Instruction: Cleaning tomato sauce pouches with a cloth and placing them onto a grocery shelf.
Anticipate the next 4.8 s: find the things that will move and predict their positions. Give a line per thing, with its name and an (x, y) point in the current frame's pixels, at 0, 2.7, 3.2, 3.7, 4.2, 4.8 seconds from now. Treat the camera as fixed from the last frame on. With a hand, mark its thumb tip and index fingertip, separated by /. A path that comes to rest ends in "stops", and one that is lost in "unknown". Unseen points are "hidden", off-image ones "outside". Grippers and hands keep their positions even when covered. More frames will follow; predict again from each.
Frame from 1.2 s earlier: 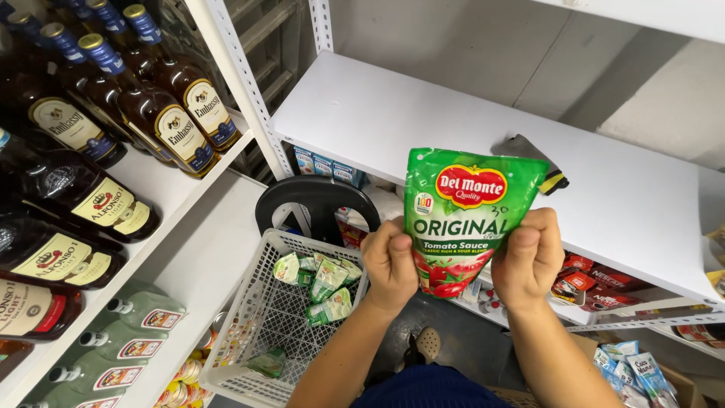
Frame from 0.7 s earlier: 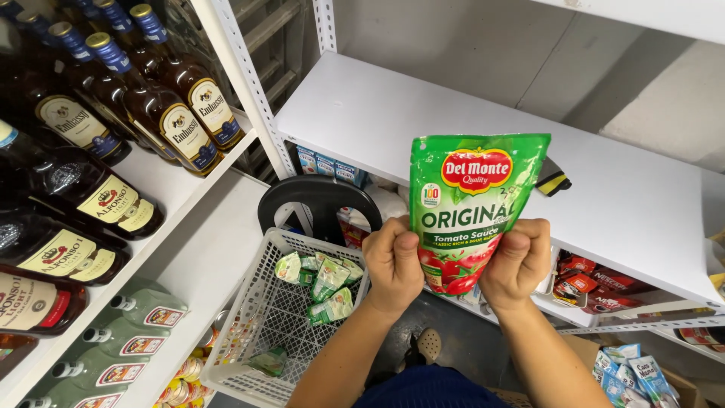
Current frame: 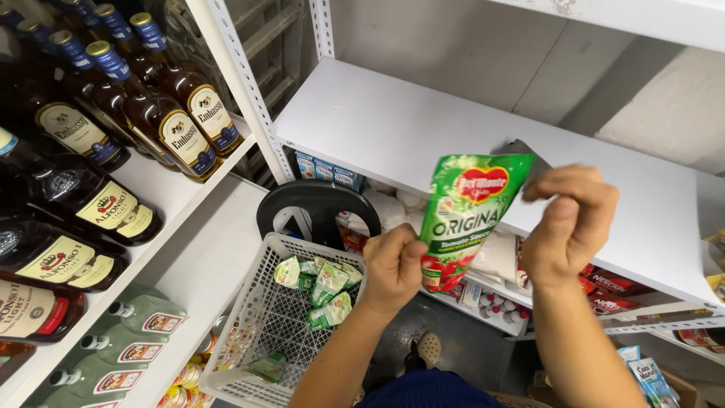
left hand: (424, 239)/(411, 252) (721, 53)/(700, 61) (710, 49)/(687, 57) (724, 41)/(703, 45) (475, 162)/(470, 158) (333, 287)/(336, 290)

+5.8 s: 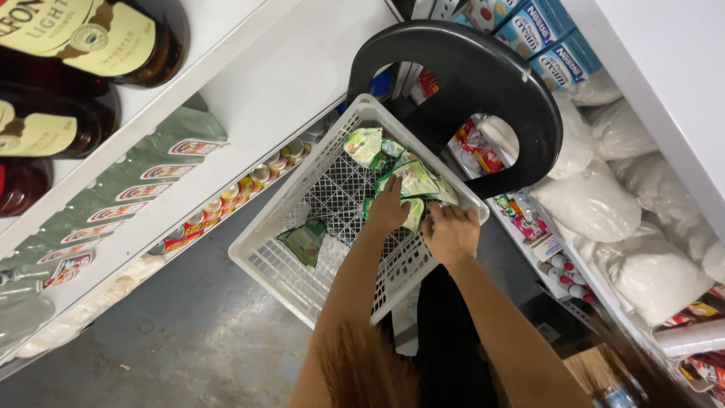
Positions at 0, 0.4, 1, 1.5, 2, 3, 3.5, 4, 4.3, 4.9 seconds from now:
green Del Monte tomato sauce pouch: (415, 179) (420, 184) (402, 206) (494, 287) outside outside outside outside outside outside
gray cloth with yellow stripe: outside outside outside outside outside outside outside (539, 367) (551, 381) outside
left hand: (407, 204)/(398, 176) (413, 197)/(400, 168) (394, 223)/(389, 218) (435, 206)/(472, 201) (619, 242)/outside (657, 302)/outside (619, 280)/outside (618, 273)/outside (656, 288)/outside (623, 275)/outside
right hand: (428, 216)/(432, 208) (431, 220)/(432, 213) (406, 245)/(421, 202) (501, 297)/(500, 275) outside outside outside outside outside outside

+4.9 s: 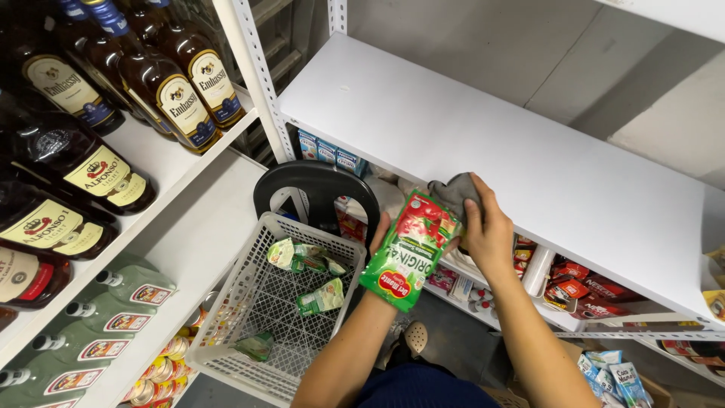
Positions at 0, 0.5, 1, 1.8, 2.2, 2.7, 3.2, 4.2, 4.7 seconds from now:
green Del Monte tomato sauce pouch: (410, 249) (430, 247) (427, 255) (396, 249) (418, 235) (420, 257) (420, 246) (453, 222) (481, 242)
gray cloth with yellow stripe: (457, 195) (440, 188) (436, 205) (427, 246) (377, 281) (435, 194) (505, 179) (522, 176) (522, 176)
left hand: (381, 207)/(426, 198) (407, 204)/(416, 176) (393, 211)/(403, 201) (347, 208)/(404, 179) (370, 204)/(423, 194) (397, 198)/(435, 200) (380, 196)/(425, 176) (412, 210)/(427, 200) (456, 235)/(440, 240)
right hand: (467, 201)/(473, 177) (458, 224)/(439, 217) (468, 228)/(421, 229) (441, 276)/(448, 250) (395, 296)/(377, 274) (451, 210)/(447, 180) (487, 193)/(498, 162) (491, 192)/(488, 196) (552, 214)/(529, 214)

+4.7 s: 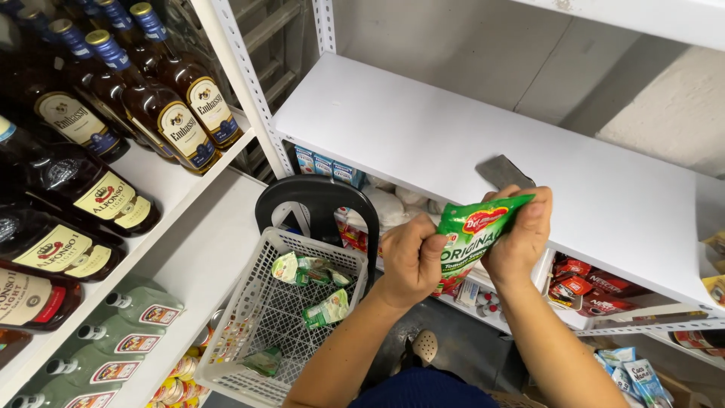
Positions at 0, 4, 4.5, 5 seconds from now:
left hand: (444, 231)/(431, 238) outside (418, 212)/(412, 210) (339, 288)/(341, 284)
right hand: (536, 207)/(516, 209) outside (419, 200)/(414, 193) (347, 243)/(334, 235)

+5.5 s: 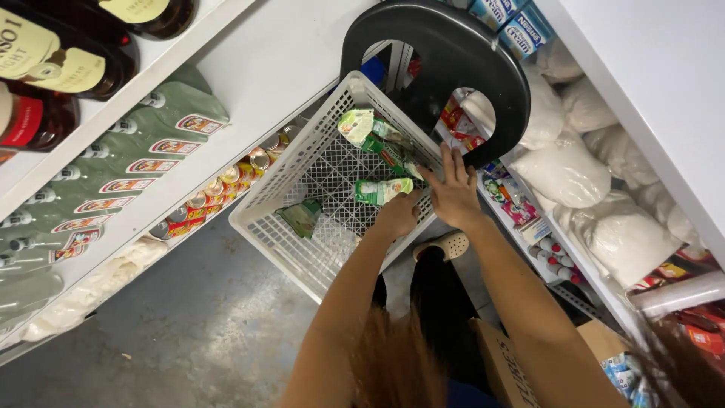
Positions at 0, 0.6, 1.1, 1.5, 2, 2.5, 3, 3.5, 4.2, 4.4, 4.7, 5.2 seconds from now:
green Del Monte tomato sauce pouch: (412, 170) (412, 170) (420, 183) (502, 219) (605, 226) (659, 270) (696, 232) (672, 234) (657, 295) (714, 318) (674, 281) outside
gray cloth with yellow stripe: outside outside outside outside outside outside outside (656, 379) outside (695, 274) (724, 312) outside
left hand: (416, 208)/(419, 191) (434, 201)/(428, 176) (419, 201)/(418, 189) (488, 254)/(503, 245) (530, 204)/(611, 195) (613, 218)/(696, 213) (584, 172)/outside (564, 187)/(676, 214) (613, 239)/(682, 249) (673, 287)/outside (720, 326)/outside outside
right hand: (435, 194)/(418, 168) (433, 200)/(419, 167) (435, 192)/(434, 154) (529, 195)/(477, 176) (631, 312)/(586, 281) outside outside (575, 354)/(561, 344) outside (710, 247)/(713, 214) (647, 260)/(620, 235) outside

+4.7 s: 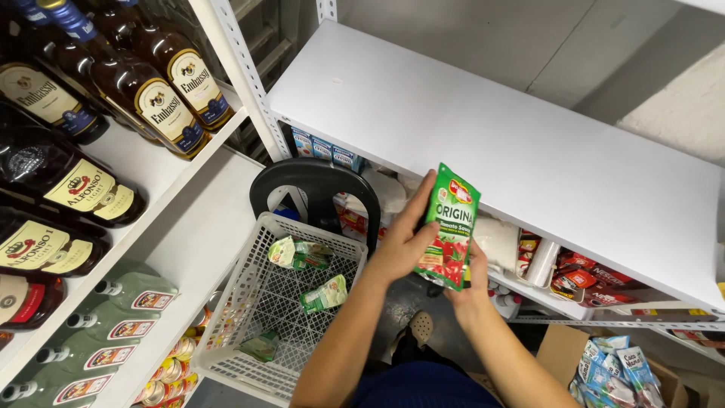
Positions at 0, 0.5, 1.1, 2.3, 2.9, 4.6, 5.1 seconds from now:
green Del Monte tomato sauce pouch: (449, 227) (437, 226) (416, 207) (440, 195) (478, 214) hidden hidden
gray cloth with yellow stripe: (463, 226) (458, 240) (387, 270) (533, 167) stops
left hand: (436, 226)/(434, 173) (433, 217)/(437, 173) (382, 206)/(420, 192) (425, 187)/(439, 153) (458, 166)/(470, 163) outside outside
right hand: (465, 231)/(446, 225) (466, 238)/(478, 200) (406, 282)/(378, 280) (467, 200)/(431, 193) (498, 233)/(468, 196) unknown

